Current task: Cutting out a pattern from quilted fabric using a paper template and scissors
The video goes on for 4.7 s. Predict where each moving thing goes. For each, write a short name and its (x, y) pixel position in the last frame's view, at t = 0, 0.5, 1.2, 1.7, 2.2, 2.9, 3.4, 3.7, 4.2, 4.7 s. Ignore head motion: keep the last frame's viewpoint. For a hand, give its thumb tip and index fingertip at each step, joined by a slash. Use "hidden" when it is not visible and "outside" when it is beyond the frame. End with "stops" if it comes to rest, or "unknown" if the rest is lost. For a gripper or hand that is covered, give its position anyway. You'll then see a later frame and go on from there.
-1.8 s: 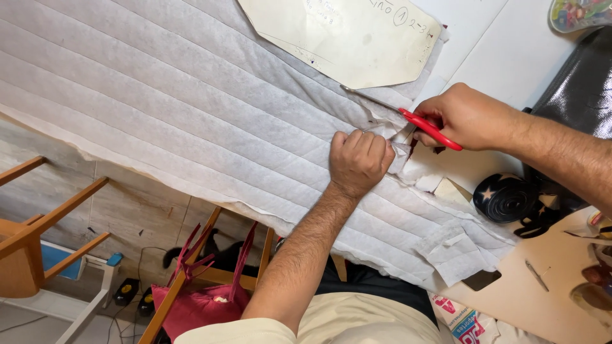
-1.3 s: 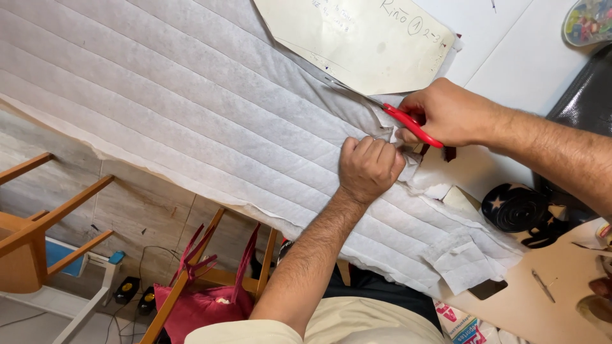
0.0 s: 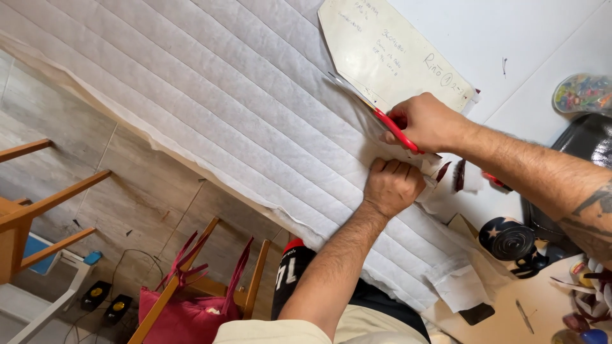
red-handled scissors: (379, 115) (366, 105) (337, 86) (323, 81) (320, 76) (306, 55) (313, 31) (326, 15) (294, 211) (360, 320)
left hand: (414, 170)/(410, 181) (416, 166)/(412, 179) (422, 167)/(413, 183) (354, 192)/(344, 192) (267, 74)/(263, 43) (266, 68)/(263, 43) (264, 68)/(261, 41) (263, 71)/(260, 43) (265, 69)/(259, 46) (402, 48)/(412, 43)
right hand: (387, 137)/(392, 134) (370, 125)/(376, 125) (335, 106)/(337, 114) (312, 97)/(318, 107) (303, 91)/(307, 102) (288, 60)/(287, 72) (291, 36)/(291, 51) (303, 18)/(300, 37) (274, 220)/(278, 229) (345, 316)/(340, 310)

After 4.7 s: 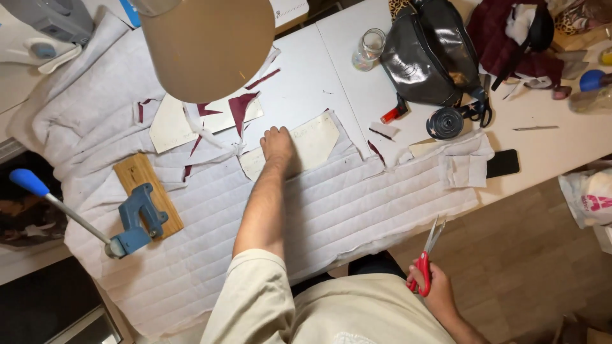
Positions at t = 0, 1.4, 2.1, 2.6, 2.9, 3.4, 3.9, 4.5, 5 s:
red-handled scissors: (425, 258) (336, 286) (365, 230) (332, 238) (308, 246) (313, 329) (316, 306) (323, 301) (320, 296)
paper template with pinned fabric: (292, 148) (224, 221) (208, 256) (233, 293) outside outside outside outside outside
left hand: (282, 144)/(284, 135) (205, 247)/(192, 238) (189, 281)/(174, 271) (209, 335)/(189, 321) (281, 323)/(240, 315) (238, 338)/outside (252, 329)/outside (262, 317)/(233, 320) (255, 318)/(229, 321)
right hand: (413, 266)/(412, 266) (338, 314)/(336, 310) (355, 236)/(348, 235) (315, 273)/(317, 252) (300, 288)/(302, 258) outside/(310, 342) (312, 332)/(307, 310) (318, 327)/(313, 307) (316, 319)/(311, 300)

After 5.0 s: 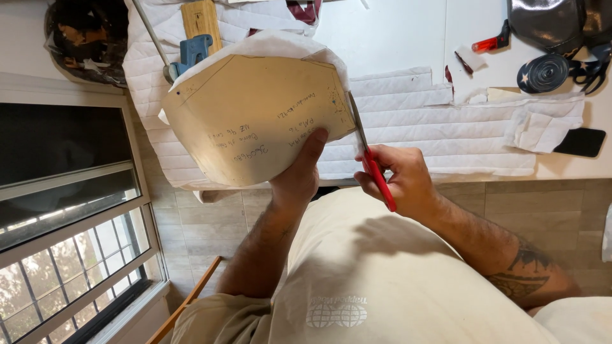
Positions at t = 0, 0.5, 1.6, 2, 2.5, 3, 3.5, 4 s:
red-handled scissors: (369, 157) (374, 148) (393, 157) (393, 174) (372, 176) (369, 162) (369, 159) (375, 152)
paper template with pinned fabric: (256, 117) (277, 119) (271, 77) (308, 122) (282, 89) (252, 64) (248, 58) (261, 67)
left hand: (320, 125)/(301, 108) (337, 136)/(323, 121) (307, 129)/(294, 112) (325, 149)/(316, 145) (311, 122)/(286, 106) (314, 124)/(287, 106) (310, 122)/(288, 104) (323, 133)/(308, 112)
right hand: (358, 175)/(358, 159) (360, 164)/(360, 150) (382, 168)/(391, 176) (386, 188)/(392, 195) (365, 196)/(366, 196) (358, 182)/(359, 171) (362, 178)/(360, 165) (363, 169)/(362, 158)

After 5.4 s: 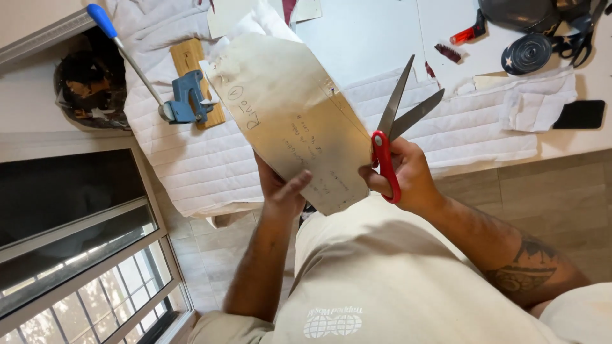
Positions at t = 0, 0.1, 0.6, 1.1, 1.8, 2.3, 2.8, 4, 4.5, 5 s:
red-handled scissors: (382, 140) (379, 144) (376, 176) (376, 181) (373, 176) (371, 170) (395, 142) (382, 149) (383, 139) (376, 175)
paper template with pinned fabric: (290, 119) (282, 119) (248, 128) (248, 124) (252, 122) (258, 126) (261, 128) (281, 139) (304, 145) (307, 158)
left hand: (313, 171)/(266, 126) (294, 162)/(251, 119) (275, 159)/(230, 131) (290, 158)/(242, 133) (289, 161)/(244, 131) (291, 166)/(256, 135) (296, 164)/(254, 130) (302, 178)/(273, 139) (311, 167)/(292, 131) (299, 170)/(291, 145)
right hand: (365, 177)/(366, 155) (364, 178)/(365, 155) (372, 201)/(373, 192) (370, 198)/(368, 184) (368, 194)/(365, 180) (363, 187)/(364, 177) (380, 166)/(380, 157) (366, 186)/(368, 161) (360, 171)/(364, 151) (370, 202)/(371, 186)

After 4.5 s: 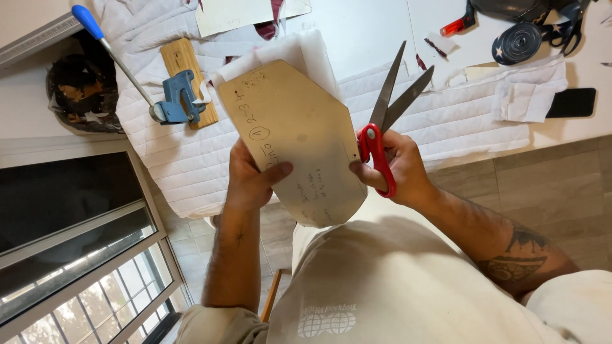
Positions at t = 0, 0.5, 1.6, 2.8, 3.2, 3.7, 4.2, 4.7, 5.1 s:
red-handled scissors: (373, 134) (367, 169) (369, 161) (387, 164) (381, 163) (382, 164) (376, 161) (378, 153) (361, 123)
paper template with pinned fabric: (295, 141) (297, 154) (306, 155) (310, 171) (303, 184) (302, 185) (305, 189) (304, 194) (309, 186)
left hand: (301, 164)/(281, 128) (290, 167)/(280, 142) (296, 166)/(294, 144) (300, 177)/(307, 152) (294, 188)/(311, 164) (294, 187)/(306, 167) (296, 190)/(310, 171) (298, 197)/(311, 176) (308, 194)/(322, 173)
right hand: (352, 167)/(355, 146) (362, 196)/(363, 181) (362, 183)/(360, 168) (382, 188)/(377, 171) (385, 190)/(384, 170) (386, 184)/(379, 167) (377, 178)/(371, 164) (373, 170)/(372, 159) (344, 171)/(338, 132)

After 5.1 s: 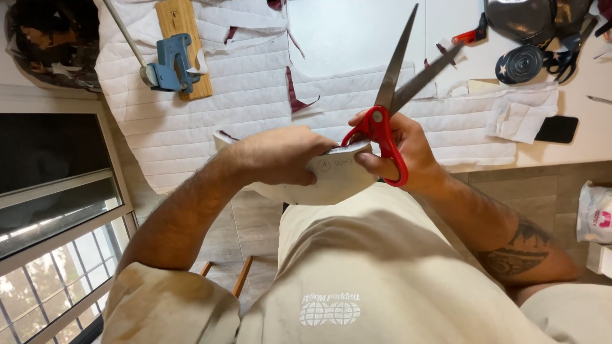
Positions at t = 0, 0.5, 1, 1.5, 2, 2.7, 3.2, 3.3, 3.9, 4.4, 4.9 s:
red-handled scissors: (380, 117) (381, 80) (371, 96) (351, 167) (341, 169) (351, 164) (357, 161) (362, 156) (346, 176) (343, 170) (380, 133)
paper template with pinned fabric: (316, 175) (336, 120) (255, 105) (233, 81) (238, 71) (243, 59) (233, 61) (231, 61) (222, 68) (233, 72) (239, 75)
left hand: (313, 183)/(330, 162) (346, 194)/(348, 187) (282, 132)/(264, 123) (261, 142)/(245, 108) (268, 146)/(252, 102) (274, 145)/(259, 98) (269, 148)/(253, 102) (271, 148)/(254, 104) (262, 154)/(239, 105) (268, 157)/(250, 113) (274, 160)/(260, 116)
right hand: (355, 164)/(354, 123) (348, 110)/(358, 85) (325, 122)/(345, 89) (346, 189)/(349, 182) (344, 199)/(336, 184) (352, 188)/(346, 170) (355, 183)/(353, 170) (358, 180)/(357, 166) (346, 203)/(341, 187) (344, 197)/(339, 175) (360, 168)/(356, 143)

